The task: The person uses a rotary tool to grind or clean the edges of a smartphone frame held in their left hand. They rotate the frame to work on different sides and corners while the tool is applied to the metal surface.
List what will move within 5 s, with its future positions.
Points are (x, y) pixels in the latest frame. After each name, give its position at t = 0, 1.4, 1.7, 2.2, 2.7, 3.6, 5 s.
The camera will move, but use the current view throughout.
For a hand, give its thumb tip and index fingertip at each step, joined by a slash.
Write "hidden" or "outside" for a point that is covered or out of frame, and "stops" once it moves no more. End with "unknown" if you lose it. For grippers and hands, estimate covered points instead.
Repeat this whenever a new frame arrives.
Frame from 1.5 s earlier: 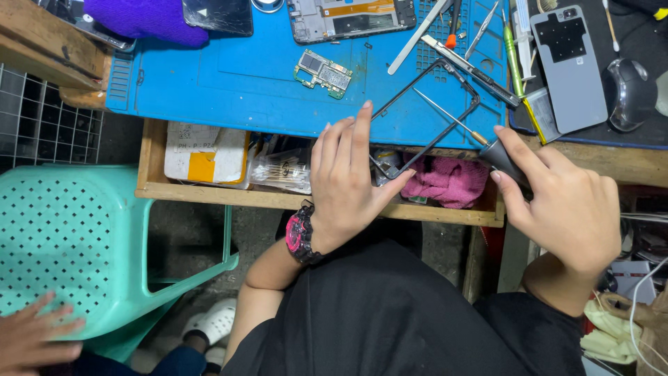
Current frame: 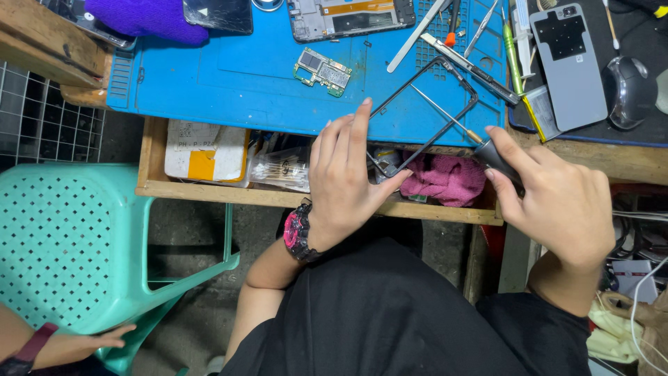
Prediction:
black smartphone frame: (417, 117) (387, 217) (392, 205) (493, 177) (422, 155) (371, 126) (386, 142)
dark handheld rotary tool: (496, 159) (463, 191) (459, 192) (493, 185) (454, 177) (452, 223) (458, 223)
left hand: (408, 173)/(364, 100) (372, 255)/(388, 140) (376, 210)/(395, 118) (352, 122)/(356, 119) (418, 164)/(438, 106) (320, 141)/(410, 77) (343, 138)/(427, 102)
right hand: (493, 171)/(492, 129) (434, 205)/(447, 175) (422, 204)/(439, 176) (456, 189)/(481, 164) (416, 178)/(445, 157) (442, 230)/(458, 196) (448, 230)/(460, 201)

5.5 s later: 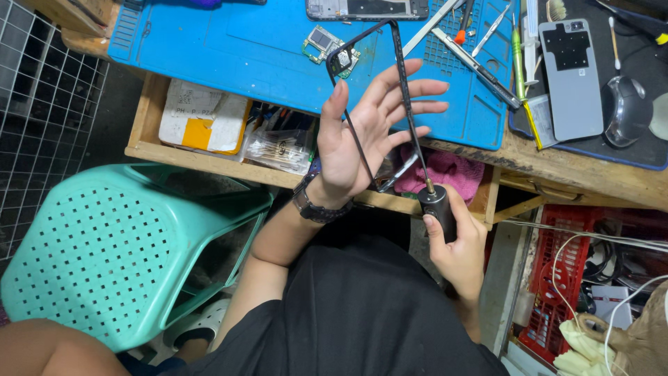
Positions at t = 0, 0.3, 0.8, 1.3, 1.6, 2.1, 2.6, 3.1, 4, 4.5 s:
black smartphone frame: (374, 104) (375, 104) (376, 103) (381, 107) (387, 114) (382, 113) (365, 113) (373, 114) (388, 130) (400, 138)
dark handheld rotary tool: (436, 207) (437, 207) (438, 206) (437, 206) (439, 207) (436, 209) (421, 203) (425, 201) (433, 200) (439, 203)
left hand: (334, 85)/(415, 69) (336, 86)/(416, 68) (341, 84)/(419, 69) (349, 86)/(424, 68) (358, 91)/(429, 78) (355, 92)/(423, 75) (338, 98)/(403, 74) (348, 103)/(410, 74) (364, 111)/(425, 88) (377, 120)/(435, 98)
right hand: (426, 213)/(439, 186) (427, 214)/(439, 187) (427, 213)/(439, 186) (427, 211)/(443, 180) (429, 213)/(442, 186) (426, 215)/(438, 190) (411, 211)/(423, 184) (412, 208)/(430, 180) (417, 205)/(436, 177) (424, 208)/(443, 181)

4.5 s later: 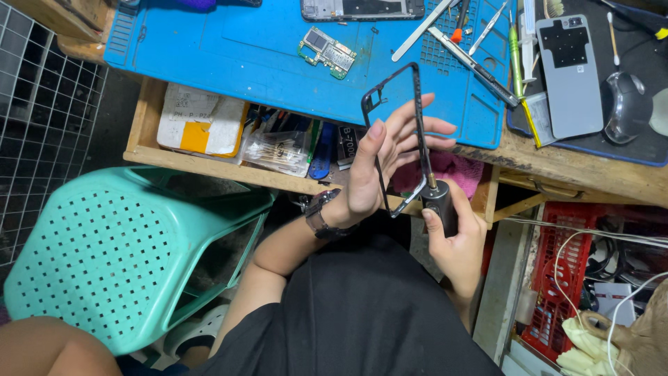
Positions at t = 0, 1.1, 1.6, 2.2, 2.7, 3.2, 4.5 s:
black smartphone frame: (397, 138) (397, 131) (393, 143) (407, 153) (410, 154) (408, 150) (404, 163)
dark handheld rotary tool: (438, 203) (437, 213) (437, 214) (439, 218) (441, 216) (439, 207) (444, 226)
left hand: (373, 121)/(432, 97) (377, 121)/(433, 86) (374, 128)/(432, 99) (390, 142)/(442, 110) (399, 147)/(444, 109) (398, 149)/(442, 106) (381, 150)/(432, 105)
right hand: (423, 207)/(442, 180) (425, 217)/(440, 191) (424, 219)/(438, 194) (427, 223)/(441, 198) (429, 220)/(445, 193) (427, 213)/(444, 184) (431, 229)/(447, 205)

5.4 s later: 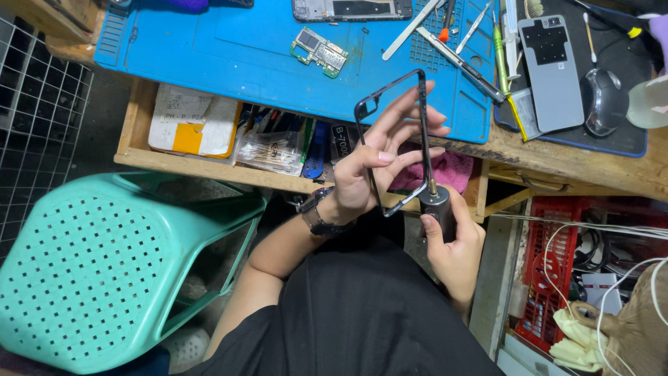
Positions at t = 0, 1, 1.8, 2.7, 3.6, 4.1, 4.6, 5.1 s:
black smartphone frame: (395, 142) (400, 156) (402, 148) (396, 146) (395, 145) (393, 144) (397, 146) (401, 150)
dark handheld rotary tool: (436, 209) (435, 200) (435, 199) (432, 197) (431, 202) (428, 198) (433, 196) (434, 200)
left hand: (383, 162)/(421, 90) (399, 178)/(424, 103) (403, 149)/(429, 95) (404, 148)/(435, 105) (403, 144)/(427, 101) (402, 141)/(425, 100) (357, 112)/(432, 110) (361, 125)/(434, 110)
right hand: (423, 212)/(441, 186) (421, 202)/(439, 180) (424, 203)/(438, 180) (419, 200)/(433, 179) (419, 204)/(431, 182) (417, 199)/(429, 178) (420, 197)/(434, 176) (421, 200)/(435, 179)

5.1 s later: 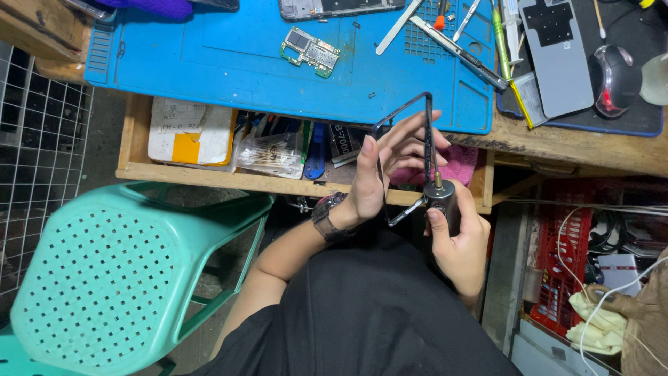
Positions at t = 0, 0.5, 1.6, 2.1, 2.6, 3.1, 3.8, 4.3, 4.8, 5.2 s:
black smartphone frame: (403, 158) (399, 157) (402, 156) (398, 165) (396, 174) (397, 173) (398, 155) (404, 158) (399, 156) (392, 140)
dark handheld rotary tool: (440, 203) (437, 203) (441, 207) (477, 210) (466, 205) (464, 202) (424, 214) (423, 213) (416, 216) (422, 215)
left hand: (360, 137)/(436, 112) (356, 143)/(430, 109) (350, 129)/(427, 104) (344, 110)/(439, 124) (351, 104)/(441, 133) (349, 104)/(442, 130) (348, 118)/(429, 109) (351, 122)/(440, 121) (345, 129)/(430, 111) (332, 102)/(385, 63)
right hand: (427, 204)/(441, 181) (425, 206)/(438, 184) (429, 211)/(438, 187) (475, 219)/(485, 187) (461, 212)/(470, 178) (455, 209)/(468, 178) (415, 221)/(431, 186) (411, 219)/(430, 183) (407, 223)/(423, 189) (411, 224)/(428, 189)

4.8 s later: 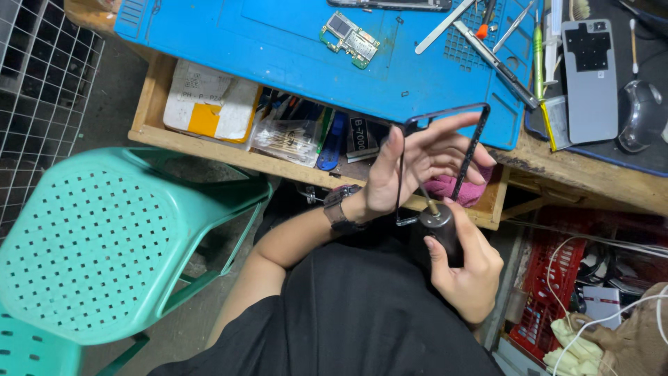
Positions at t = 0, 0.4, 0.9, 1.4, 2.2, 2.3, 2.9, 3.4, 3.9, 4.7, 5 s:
black smartphone frame: (436, 164) (432, 147) (440, 170) (428, 145) (457, 161) (456, 161) (453, 151) (452, 166) stops
dark handheld rotary tool: (439, 228) (444, 228) (441, 224) (464, 220) (445, 233) (444, 233) (449, 228) (445, 233) stops
left hand: (387, 128)/(473, 123) (378, 98)/(437, 66) (413, 122)/(453, 77) (391, 80)/(448, 68) (415, 96)/(477, 109) (411, 96)/(475, 108) (403, 94)/(465, 98) (412, 102)/(474, 105) (411, 104)/(472, 113) (407, 103)/(474, 108) (405, 104)/(472, 108)
right hand: (428, 233)/(451, 201) (431, 235)/(455, 203) (429, 230)/(450, 195) (450, 224)/(479, 194) (431, 235)/(459, 203) (430, 236)/(456, 203) (435, 230)/(460, 198) (431, 236)/(456, 204) stops

